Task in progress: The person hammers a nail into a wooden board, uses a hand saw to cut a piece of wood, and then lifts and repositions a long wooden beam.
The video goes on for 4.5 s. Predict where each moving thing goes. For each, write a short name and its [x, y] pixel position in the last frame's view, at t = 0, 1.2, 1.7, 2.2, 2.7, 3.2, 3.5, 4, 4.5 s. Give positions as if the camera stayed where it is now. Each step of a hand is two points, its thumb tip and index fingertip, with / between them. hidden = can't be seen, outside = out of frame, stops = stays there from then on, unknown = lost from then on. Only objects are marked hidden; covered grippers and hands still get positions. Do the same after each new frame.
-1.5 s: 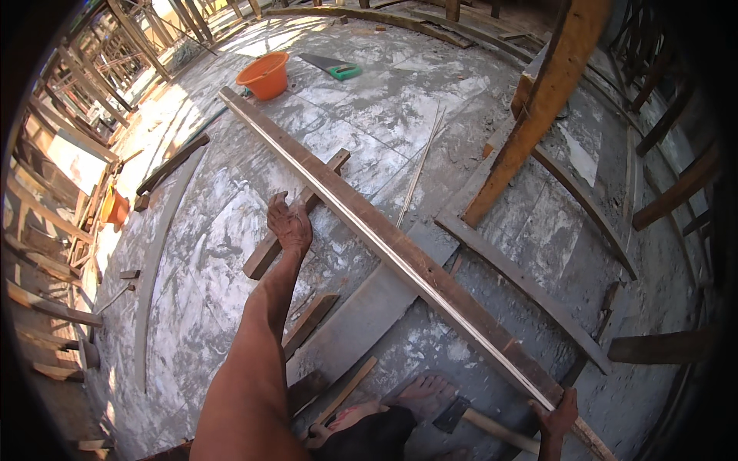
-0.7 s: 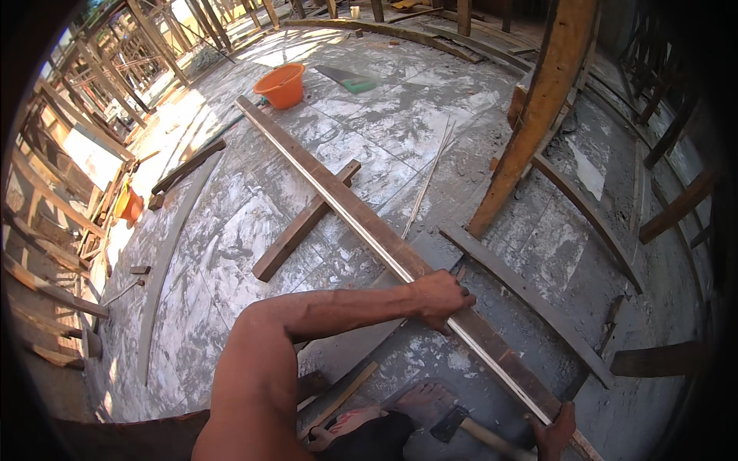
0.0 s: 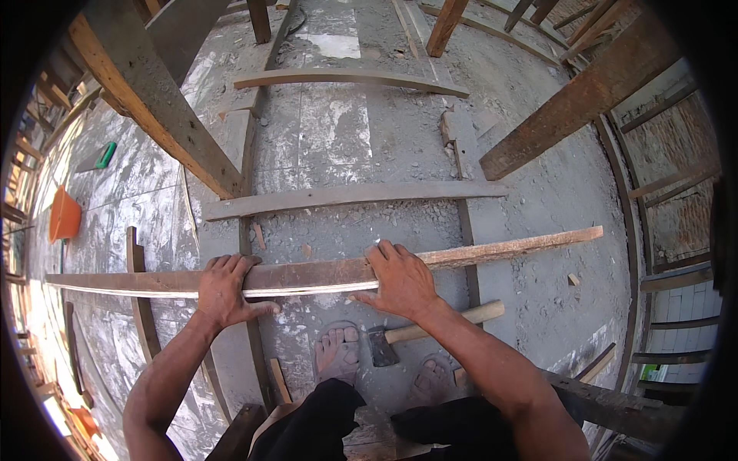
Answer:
long wooden beam with grey board attached: [271, 278] [206, 289] [94, 287] stops
hatchet with wooden handle: [421, 331] [437, 362] [309, 357] [43, 147] [145, 123] [173, 100] [113, 115] [64, 197] [60, 202]
left hand: [270, 308]/[249, 259] [293, 322]/[253, 291] [263, 440]/[238, 426] outside outside [65, 368]/[87, 386] [56, 332]/[75, 351] [36, 259]/[48, 265] [66, 177]/[80, 176]
right hand: [361, 297]/[375, 257] [419, 379]/[427, 371] [333, 406]/[371, 410] [35, 158]/[48, 168] [134, 133]/[139, 140] [156, 113]/[187, 101] [105, 122]/[120, 112] [61, 191]/[69, 185] [63, 195]/[58, 203]

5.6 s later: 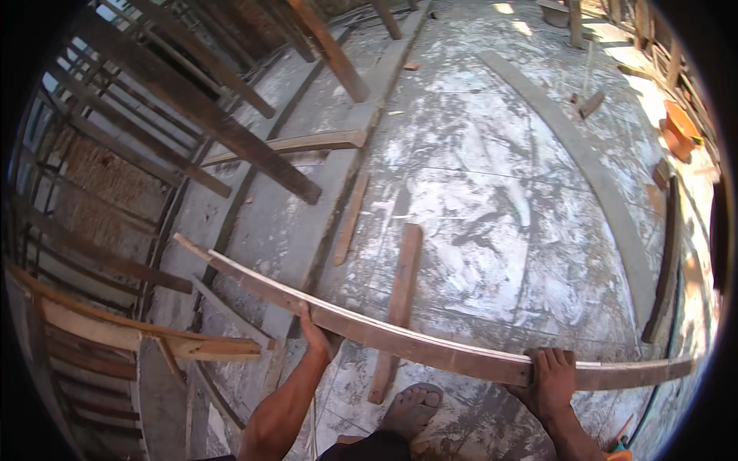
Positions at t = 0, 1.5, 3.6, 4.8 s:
long wooden beam with grey board attached: [398, 343] [486, 402] hidden hidden
left hand: [291, 309]/[318, 303] outside/[269, 357] unknown

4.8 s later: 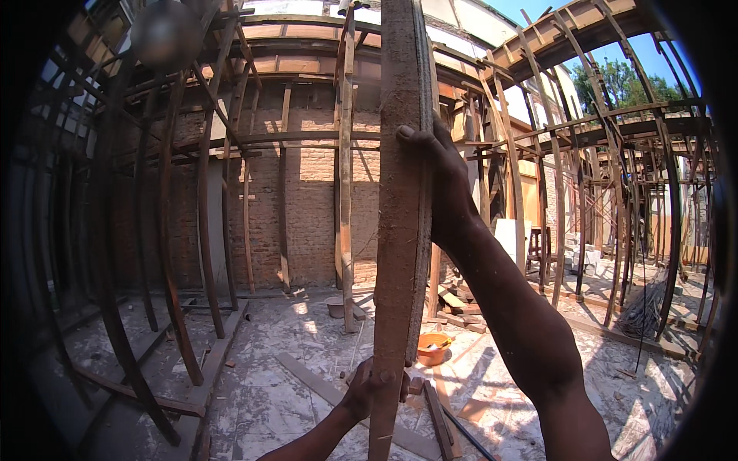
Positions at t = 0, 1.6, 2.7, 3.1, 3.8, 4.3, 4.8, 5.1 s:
long wooden beam with grey board attached: [404, 207] [455, 243] [363, 231] [306, 419] outside outside outside outside
left hand: [385, 374]/[403, 364] [383, 146]/[405, 155] [453, 292]/[418, 276] [326, 432]/[330, 425] outside outside outside outside
right hand: [404, 138]/[420, 126] [415, 208]/[419, 161] unknown

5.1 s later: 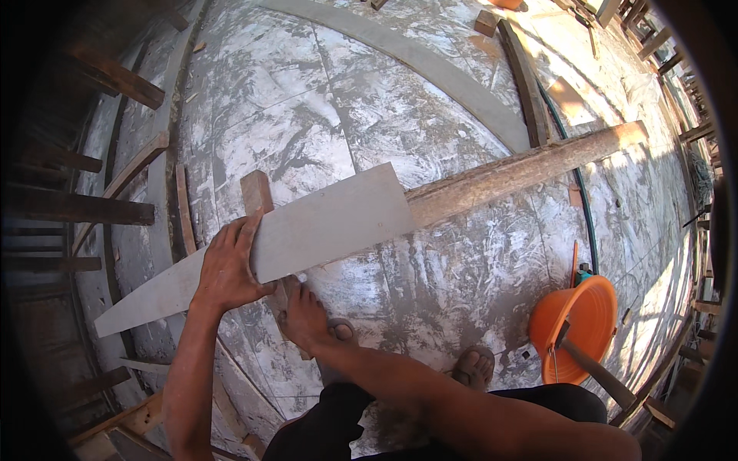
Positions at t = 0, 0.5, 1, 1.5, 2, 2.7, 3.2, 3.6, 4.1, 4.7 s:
long wooden beam with grey board attached: [352, 219] [351, 176] [360, 173] [363, 188] [360, 185] [363, 187] [371, 216] [367, 221] [373, 232] [382, 223]
short notched wooden block: [272, 259] [284, 261] [351, 212] [355, 217] [343, 213] [351, 210] [348, 216] stops
dark wooden batten: [526, 83] [526, 83] [526, 83] [526, 83] [526, 83] [526, 83] [529, 93] [523, 58] stops
left hand: [271, 285]/[259, 204] [249, 259]/[236, 170] [258, 256]/[249, 169] [283, 248]/[277, 178] [324, 240]/[302, 167] [321, 233]/[303, 168] [316, 266]/[303, 200] [310, 273]/[291, 203] [323, 283]/[313, 217] [329, 270]/[319, 203]
right hand: [280, 312]/[298, 276] [273, 323]/[292, 278] [363, 254]/[376, 223] [371, 276]/[386, 253] [353, 276]/[372, 241] [376, 281]/[396, 254] [537, 166]/[557, 170] [524, 148]/[540, 139] [503, 208]/[523, 185] [407, 341]/[406, 314]

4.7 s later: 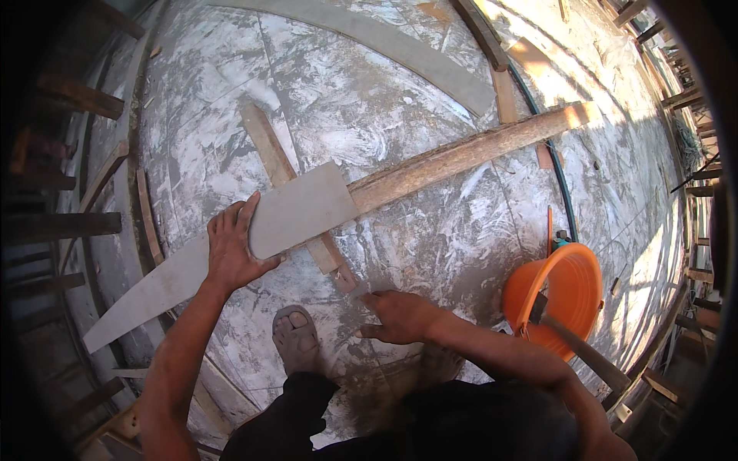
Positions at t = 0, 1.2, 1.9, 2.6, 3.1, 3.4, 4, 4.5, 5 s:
long wooden beam with grey board attached: [323, 205] [315, 203] [300, 198] [302, 200] [291, 193] [302, 199] [308, 210] [326, 189] [290, 200]
hatchet with wooden handle: [573, 342] [573, 342] [573, 342] [573, 342] [573, 342] [571, 345] [570, 331] [568, 334] [580, 327]
hand saw with green handle: hidden [567, 383] [567, 383] [567, 383] [567, 383] [567, 383] [567, 383] [567, 383] [526, 388]
left hand: [275, 259]/[255, 193] [271, 260]/[251, 195] [265, 254]/[242, 189] [269, 253]/[250, 188] [264, 253]/[238, 188] [270, 258]/[242, 188] [286, 263]/[252, 206] [290, 236]/[258, 183] [258, 251]/[232, 199]
right hand: [359, 328]/[358, 299] [335, 299]/[349, 269] [391, 443]/[398, 357] [450, 455]/[444, 400] [511, 340]/[524, 322] [551, 344]/[566, 322] [570, 332]/[572, 326] [554, 335]/[559, 330] [497, 397]/[500, 402]

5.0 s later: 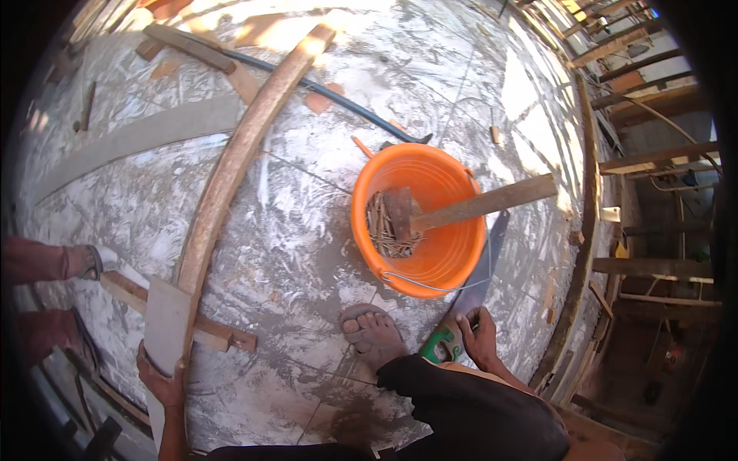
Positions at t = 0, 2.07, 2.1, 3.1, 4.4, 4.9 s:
long wooden beam with grey board attached: [173, 309] [180, 296] [180, 297] [178, 293] stops
hand saw with green handle: [470, 297] [230, 344] [230, 348] [233, 389] [237, 381] [232, 385]
left hand: [183, 362]/[142, 341] [183, 280]/[148, 295] stops
right hand: [460, 318]/[469, 318] [335, 377]/[351, 368] [339, 377]/[355, 368] [362, 391]/[381, 377] [371, 410]/[374, 386] [355, 404]/[359, 385]

